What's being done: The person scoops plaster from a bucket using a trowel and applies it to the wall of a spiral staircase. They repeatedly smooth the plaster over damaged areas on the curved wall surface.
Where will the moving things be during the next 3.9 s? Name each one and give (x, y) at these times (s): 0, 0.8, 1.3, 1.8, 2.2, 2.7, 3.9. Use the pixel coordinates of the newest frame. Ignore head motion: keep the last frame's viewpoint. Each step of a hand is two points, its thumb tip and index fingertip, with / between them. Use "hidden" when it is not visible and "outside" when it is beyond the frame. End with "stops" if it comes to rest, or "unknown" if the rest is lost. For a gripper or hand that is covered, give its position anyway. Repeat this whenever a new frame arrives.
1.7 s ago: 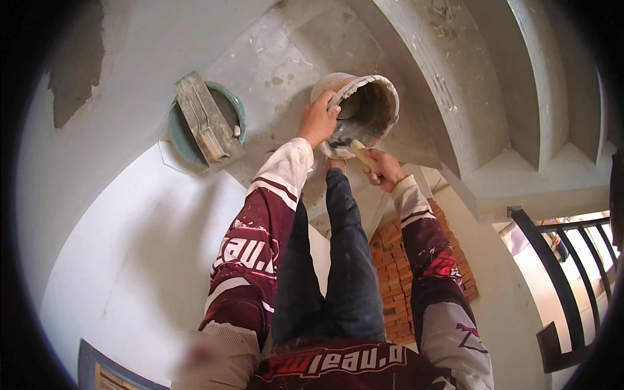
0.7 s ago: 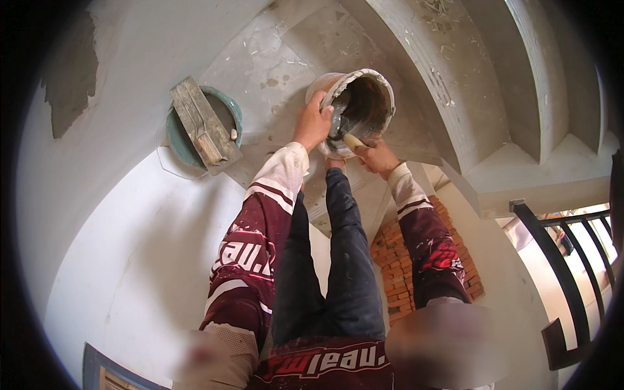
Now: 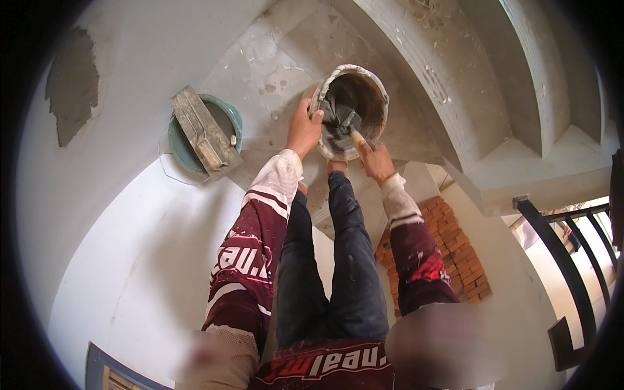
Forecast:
white plaster bucket: (349, 111) (294, 138) stops
pointed trowel with wooden handle: (352, 129) (345, 140) (347, 147) (344, 150) (332, 165) (364, 182) (355, 132)
rectangular plastering float: (206, 132) (201, 125) (213, 146) (275, 172) (288, 171) (290, 166) (251, 180)
left hand: (322, 112)/(312, 103) (234, 144)/(211, 141) (207, 166)/(207, 161) (257, 191)/(284, 174) (290, 204)/(299, 175) (252, 171)/(285, 168) (219, 189)/(250, 183)
right hand: (364, 141)/(360, 147) (359, 166)/(353, 166) (355, 183)/(351, 180) (339, 210)/(351, 184) (342, 206)/(351, 190) (379, 214)/(382, 200) (353, 141)/(359, 137)

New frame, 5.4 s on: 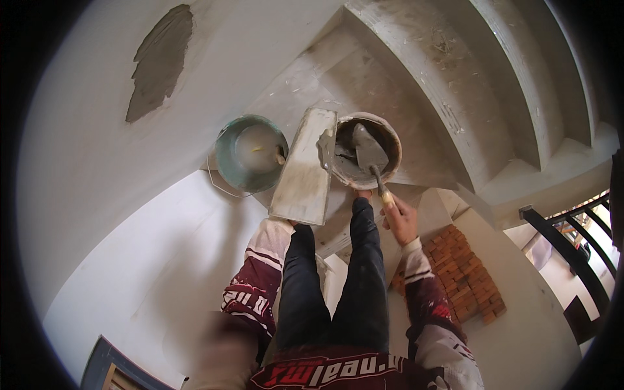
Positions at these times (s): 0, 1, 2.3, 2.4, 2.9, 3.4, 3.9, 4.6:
rectangular plastering float: (306, 168) (341, 166) (221, 59) (219, 52) (154, 112) (213, 57) (155, 125) (204, 35)
left hand: (286, 176)/(312, 174) (301, 169)/(324, 166) unknown
right hand: (387, 203)/(386, 193) (373, 179)/(376, 164) (206, 74)/(225, 60) (203, 70)/(223, 54) (166, 126)/(171, 105) (218, 56)/(217, 59) (174, 117)/(177, 111) (217, 47)/(220, 45)

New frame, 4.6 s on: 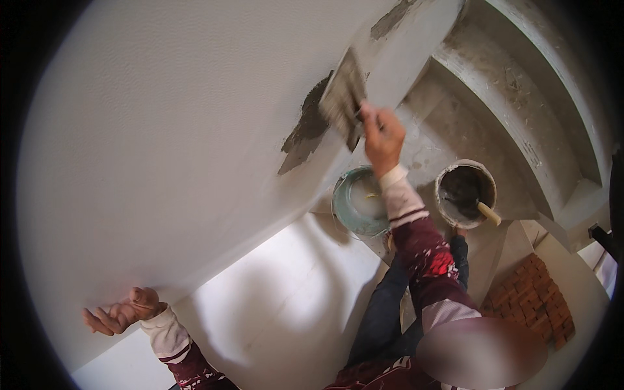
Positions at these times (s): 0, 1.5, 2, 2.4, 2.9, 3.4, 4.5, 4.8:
rectangular plastering float: (344, 98) (343, 77) (278, 201) (300, 149) (317, 166) (300, 174) (301, 185) (304, 157)
left hand: (128, 292)/(95, 309) (131, 294)/(98, 308) (130, 295)/(95, 306) (128, 296)/(93, 309) (133, 290)/(97, 303) (131, 296)/(96, 307) (132, 289)/(98, 298) (134, 288)/(98, 296)
right hand: (361, 112)/(360, 109) (365, 90)/(365, 87) (298, 192)/(299, 188) (304, 168)/(302, 165) (325, 162)/(314, 169) (295, 187)/(293, 183) (304, 183)/(292, 190) (311, 160)/(302, 169)

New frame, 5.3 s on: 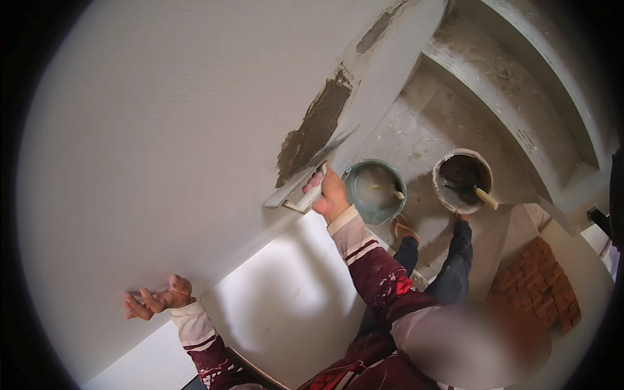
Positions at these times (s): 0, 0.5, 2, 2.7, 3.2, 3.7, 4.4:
rectangular plastering float: (310, 171) (364, 74) (289, 169) (349, 95) (308, 150) (311, 123) (334, 167)
right hand: (325, 162)/(319, 166) (384, 64)/(371, 61) (311, 166)/(314, 166) (355, 103)/(355, 100) (330, 155)/(329, 151) (334, 125)/(335, 124) (338, 166)/(337, 174)

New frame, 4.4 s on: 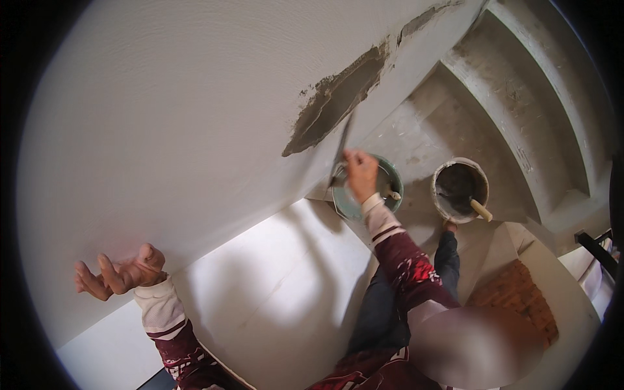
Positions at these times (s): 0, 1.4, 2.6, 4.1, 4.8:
rectangular plastering float: (341, 151) (352, 118) (389, 96) (463, 200) (428, 226)
left hand: (143, 247)/(98, 252) (133, 255)/(90, 260) (159, 242)/(116, 240) (392, 259)/(391, 252) (412, 238)/(428, 230)
right hand: (347, 151)/(343, 159) (355, 128)/(350, 127) (392, 94)/(381, 106) (476, 198)/(463, 195) (453, 203)/(450, 200)

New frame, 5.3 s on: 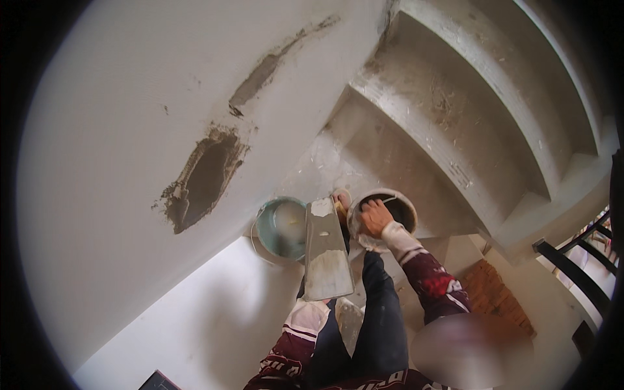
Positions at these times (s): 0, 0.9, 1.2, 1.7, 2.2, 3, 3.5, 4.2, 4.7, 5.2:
white plaster bucket: (384, 218) (399, 179) stops
pointed trowel with wooden handle: (402, 231) (402, 231) (407, 198) (417, 205) (410, 233) (413, 206) (394, 242) (409, 186) (396, 196) (395, 197)
rectangular plastering float: (328, 250) (340, 240) (348, 245) (376, 234) (376, 218) (376, 218) (374, 213) (357, 246) (352, 242) (352, 232)
left hand: (304, 268)/(316, 258) (341, 260)/(342, 249) (345, 259)/(349, 251) (365, 239)/(374, 239) (364, 219)/(375, 222) (372, 233)/(380, 224) (358, 211)/(367, 215) (336, 246)/(346, 243) (330, 251)/(341, 248) (330, 245)/(342, 242)
right hand: (360, 227)/(363, 219) (412, 162)/(424, 154) (405, 209)/(419, 203) (417, 240)/(426, 233) (418, 273)/(424, 259) (421, 237)/(424, 223) (410, 278)/(416, 260) (407, 198)/(413, 194) (399, 208)/(403, 204) (413, 215)/(409, 215)

